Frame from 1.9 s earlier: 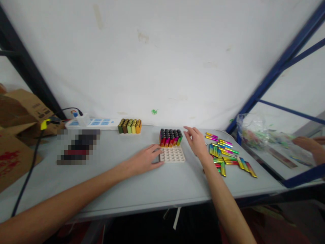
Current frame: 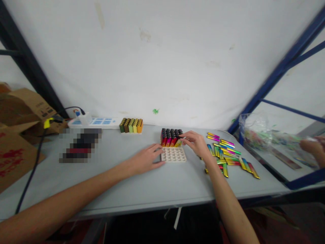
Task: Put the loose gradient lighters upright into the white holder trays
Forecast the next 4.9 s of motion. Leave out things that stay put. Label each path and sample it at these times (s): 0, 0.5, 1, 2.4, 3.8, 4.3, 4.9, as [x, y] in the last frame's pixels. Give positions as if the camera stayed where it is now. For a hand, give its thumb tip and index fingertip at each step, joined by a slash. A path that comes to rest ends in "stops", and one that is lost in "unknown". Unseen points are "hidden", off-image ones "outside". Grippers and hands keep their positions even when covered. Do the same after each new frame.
magenta-gold gradient lighter: [213, 135] [212, 136] [212, 136] [188, 137] [182, 140] stops
right hand: [182, 140]/[178, 137] [208, 135]/[207, 131] [211, 138]/[210, 135] [185, 138]/[188, 132] [182, 140]/[182, 137] [182, 139]/[184, 138] [178, 138]/[187, 140]

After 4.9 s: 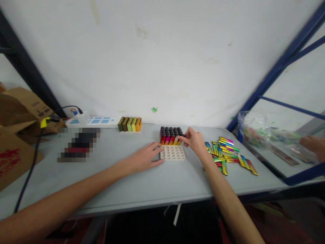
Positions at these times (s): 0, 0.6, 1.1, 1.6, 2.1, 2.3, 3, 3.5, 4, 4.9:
magenta-gold gradient lighter: [189, 143] [189, 143] [189, 143] [189, 143] [190, 138] [190, 137] [168, 139] [162, 140] stops
left hand: [163, 160]/[165, 153] [163, 160]/[165, 152] [163, 160]/[164, 152] [163, 160]/[165, 152] [164, 158]/[165, 151] [164, 157]/[165, 149] [163, 159]/[164, 154] [164, 161]/[165, 159] [163, 157]/[165, 156] [162, 150]/[163, 149]
right hand: [177, 136]/[186, 138] [181, 137]/[188, 137] [178, 139]/[184, 139] [186, 141]/[188, 139] [188, 139]/[188, 137] [187, 136]/[187, 131] [167, 139]/[168, 135] [160, 141]/[164, 141] [180, 131]/[181, 132] [196, 145]/[196, 144]

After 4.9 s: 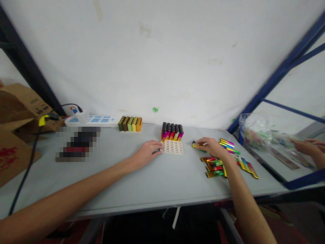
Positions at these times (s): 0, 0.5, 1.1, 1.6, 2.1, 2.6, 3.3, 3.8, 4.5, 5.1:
red-gold gradient lighter: [199, 144] [176, 137] [168, 141] [173, 139] [170, 141] stops
green-gold gradient lighter: hidden hidden hidden hidden hidden [200, 149] [200, 149] [200, 149] [200, 149] [189, 138]
left hand: [162, 151]/[163, 150] [163, 157]/[165, 155] [163, 157]/[164, 156] [163, 157]/[165, 157] [163, 157]/[164, 157] [163, 158]/[164, 157] [163, 158]/[164, 157] [163, 158]/[164, 157] [160, 152]/[162, 149] [162, 155]/[165, 154]
right hand: [197, 147]/[196, 146] [175, 138]/[176, 130] [169, 140]/[169, 139] [178, 141]/[176, 138] [171, 139]/[169, 133] [164, 141]/[170, 141] [168, 141]/[171, 140] [164, 144]/[167, 141] [200, 142]/[200, 140] [188, 137]/[185, 137]

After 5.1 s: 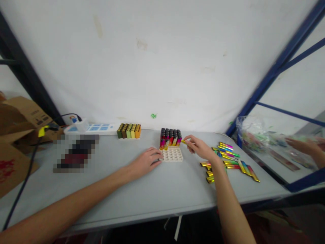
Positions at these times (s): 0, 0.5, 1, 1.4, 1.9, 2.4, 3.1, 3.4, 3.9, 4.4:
green-gold gradient lighter: [188, 144] [176, 150] [175, 148] stops
right hand: [187, 142]/[184, 142] [173, 153]/[176, 149] [170, 152]/[172, 150] [168, 148]/[174, 148] [172, 149]/[173, 148] [170, 152]/[172, 151] [208, 168]/[210, 154] [206, 158]/[209, 148] [220, 149]/[223, 145] unknown

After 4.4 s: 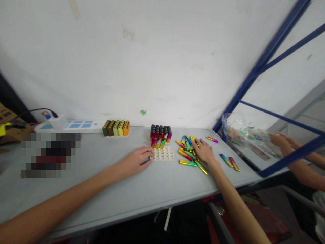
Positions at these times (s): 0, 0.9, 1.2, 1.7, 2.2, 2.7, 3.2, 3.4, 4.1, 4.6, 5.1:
green-gold gradient lighter: hidden [174, 138] [166, 138] [166, 144] stops
red-gold gradient lighter: [186, 156] [186, 156] [186, 156] [186, 156] [185, 157] [180, 147] [176, 143] [175, 144] [176, 141] [172, 144] [172, 143]

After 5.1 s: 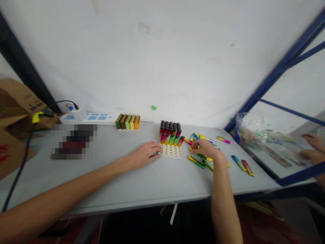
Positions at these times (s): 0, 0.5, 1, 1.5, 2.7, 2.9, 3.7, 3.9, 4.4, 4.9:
green-gold gradient lighter: [197, 152] [192, 140] [178, 144] [183, 137] [165, 142] stops
green-gold gradient lighter: [197, 162] [197, 162] [197, 162] [197, 162] hidden hidden [196, 162] [190, 154] [175, 140] [169, 142]
right hand: [191, 151]/[192, 149] [186, 141]/[187, 138] [180, 142]/[179, 138] [180, 136]/[179, 129] [165, 140]/[162, 138] [164, 141]/[164, 137] [191, 161]/[192, 157] [187, 157]/[188, 154] [173, 144]/[171, 138] [170, 143]/[170, 138]

